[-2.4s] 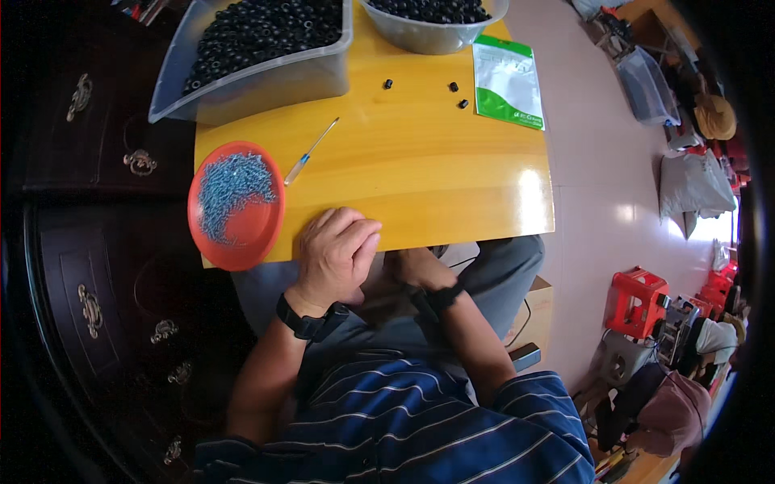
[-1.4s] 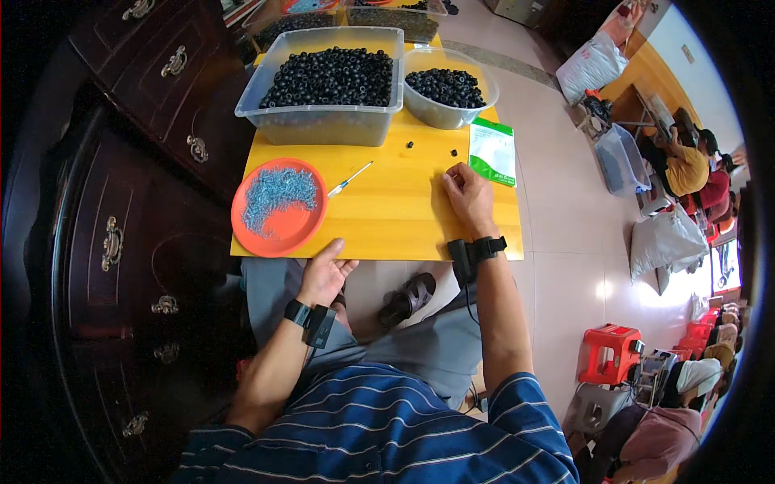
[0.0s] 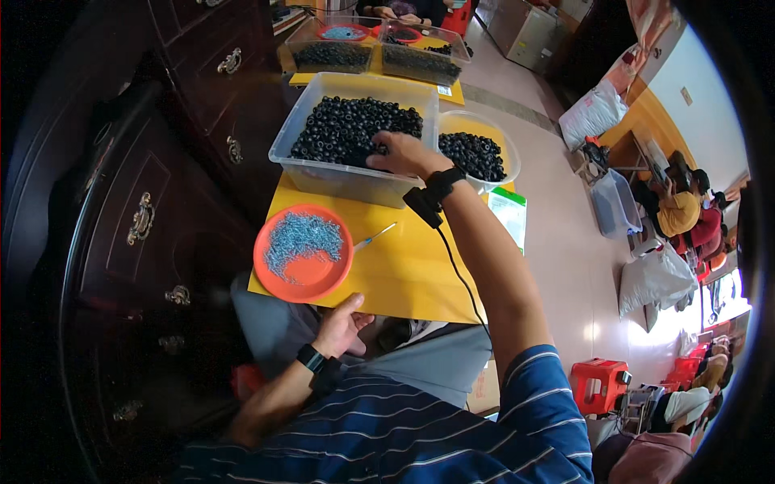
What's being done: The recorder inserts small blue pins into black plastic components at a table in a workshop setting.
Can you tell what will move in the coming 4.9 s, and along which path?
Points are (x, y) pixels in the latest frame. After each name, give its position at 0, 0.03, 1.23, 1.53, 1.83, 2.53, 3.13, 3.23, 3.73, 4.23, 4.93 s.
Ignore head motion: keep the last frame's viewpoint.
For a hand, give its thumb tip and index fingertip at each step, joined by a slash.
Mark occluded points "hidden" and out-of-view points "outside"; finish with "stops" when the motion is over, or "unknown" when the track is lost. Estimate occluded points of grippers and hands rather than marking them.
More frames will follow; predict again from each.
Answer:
handful of black plastic components: hidden hidden (405, 126) (470, 214) (436, 260) (428, 261) (434, 262) (434, 262) (447, 270) stops
small blue pin: hidden hidden hidden hidden hidden hidden (317, 263) (335, 272) (392, 291) (404, 304) (405, 304)
left hand: (356, 296)/(362, 290) (357, 297)/(362, 291) (290, 292)/(288, 275) (292, 286)/(290, 271) (294, 282)/(291, 279) (288, 277)/(287, 274) (314, 263)/(315, 261) (330, 270)/(332, 267) (386, 291)/(388, 288) (399, 307)/(401, 303) (400, 306)/(401, 305)
right hand: (369, 163)/(374, 141) (366, 167)/(373, 143) (389, 120)/(395, 122) (447, 204)/(446, 208) (423, 255)/(430, 251) (420, 259)/(426, 251) (422, 264)/(431, 247) (419, 265)/(429, 246) (436, 277)/(442, 268) (409, 305)/(401, 313) (409, 306)/(406, 309)

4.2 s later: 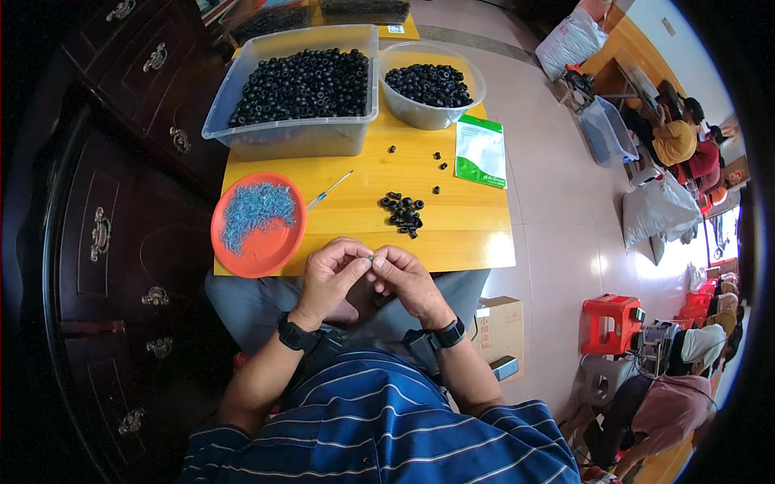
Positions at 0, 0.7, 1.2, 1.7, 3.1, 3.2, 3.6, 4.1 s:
left hand: (366, 262)/(367, 256) (367, 260)/(369, 258) (367, 264)/(368, 262) (369, 265)/(370, 265) (371, 255)/(369, 254) (371, 257)/(370, 254) (363, 256)/(361, 258) (349, 255)/(349, 258)
right hand: (376, 257)/(369, 268) (377, 258)/(374, 262) (377, 259)/(375, 264) (379, 260)/(377, 265) (379, 252)/(374, 259) (379, 251)/(375, 258) (371, 259)/(371, 259) (440, 213)/(441, 214)

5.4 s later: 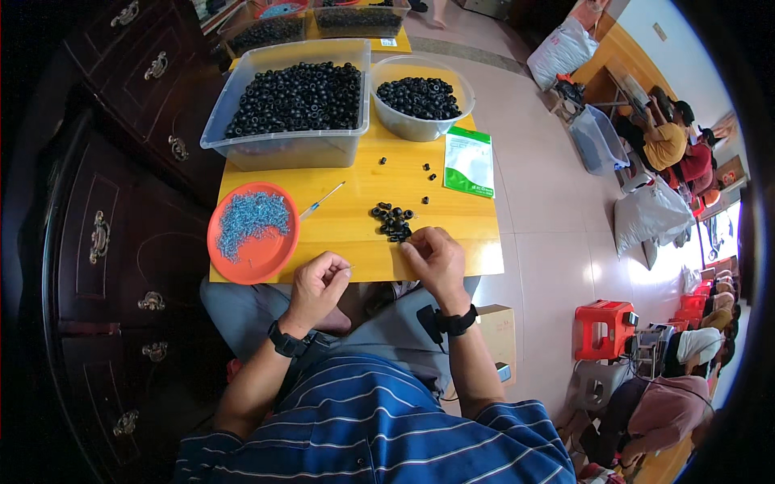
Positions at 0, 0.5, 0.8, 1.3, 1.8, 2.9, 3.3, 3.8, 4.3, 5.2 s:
small blue pin: (349, 267) (350, 268) (350, 268) (350, 267) (352, 269) (366, 275) hidden hidden hidden hidden
round black plastic component: hidden hidden hidden (409, 228) (417, 232) (373, 273) (390, 272) (412, 269) (434, 267) (371, 260)
left hand: (346, 272)/(345, 269) (347, 272)/(346, 270) (346, 273)/(345, 270) (347, 272)/(345, 270) (349, 274)/(347, 272) (361, 279)/(363, 272) (380, 285)/(391, 268) (407, 285)/(421, 269) (392, 259)/(395, 247) (370, 265)/(375, 253)
right hand: (407, 246)/(416, 241) (405, 245)/(412, 240) (410, 241)/(414, 235) (411, 236)/(412, 223) (417, 239)/(419, 233) (371, 282)/(372, 267) (390, 279)/(387, 270) (418, 277)/(408, 271) (437, 268)/(433, 261) (408, 266)/(399, 261)

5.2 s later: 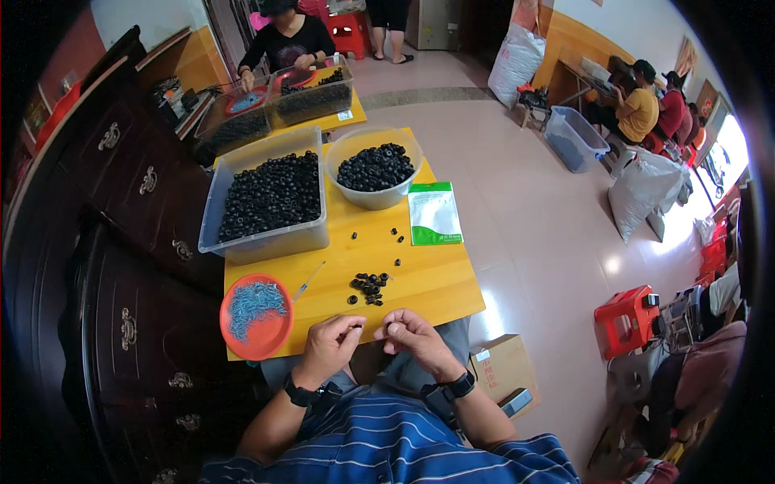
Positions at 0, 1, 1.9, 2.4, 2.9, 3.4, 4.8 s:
round black plastic component: (358, 327) (334, 331) (328, 335) (321, 331) (334, 344) stops
left hand: (358, 331)/(360, 320) (329, 336)/(330, 330) (320, 340)/(323, 334) (315, 336)/(318, 330) (324, 348)/(325, 340) (322, 350)/(323, 342) (329, 352)/(330, 343)
right hand: (392, 325)/(385, 322) (357, 333)/(346, 330) (330, 339)/(327, 336) (325, 325)/(319, 332) (341, 339)/(331, 338) (342, 339)/(333, 344) (346, 340)/(338, 346)

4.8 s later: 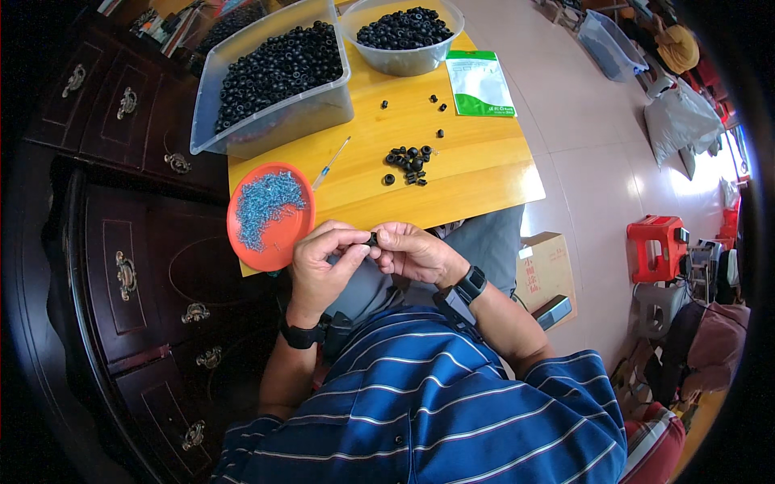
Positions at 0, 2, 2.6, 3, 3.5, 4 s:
left hand: (362, 248)/(364, 235) (373, 262)/(373, 241) (372, 251)/(370, 236) (375, 247)/(374, 233) (369, 246)/(363, 237) (367, 245)/(363, 240)
right hand: (383, 230)/(373, 239) (373, 243)/(362, 259) (386, 230)/(368, 244) (388, 223)/(370, 237) (386, 231)/(379, 227) (383, 234)/(379, 226)

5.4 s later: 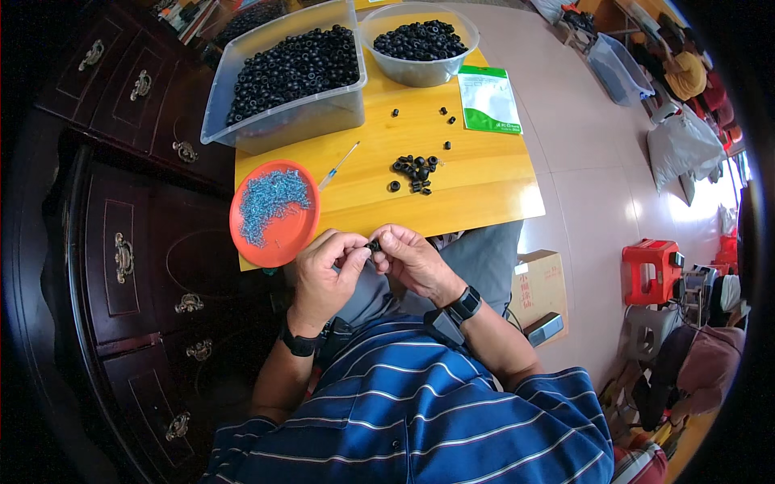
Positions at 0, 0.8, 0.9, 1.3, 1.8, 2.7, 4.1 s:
round black plastic component: (374, 246) (374, 268) (373, 266) (363, 248) (386, 226) (397, 227) (425, 222)
left hand: (365, 251)/(362, 244) (367, 259)/(375, 254) (368, 255)/(376, 247) (354, 235)/(362, 232) (344, 245)/(349, 238) (281, 240)/(281, 231) (403, 210)/(403, 202)
right hand: (387, 233)/(372, 240) (383, 254)/(376, 272) (382, 250)/(372, 267) (369, 239)/(360, 248) (397, 216)/(382, 220) (409, 216)/(386, 222) (440, 219)/(418, 214)

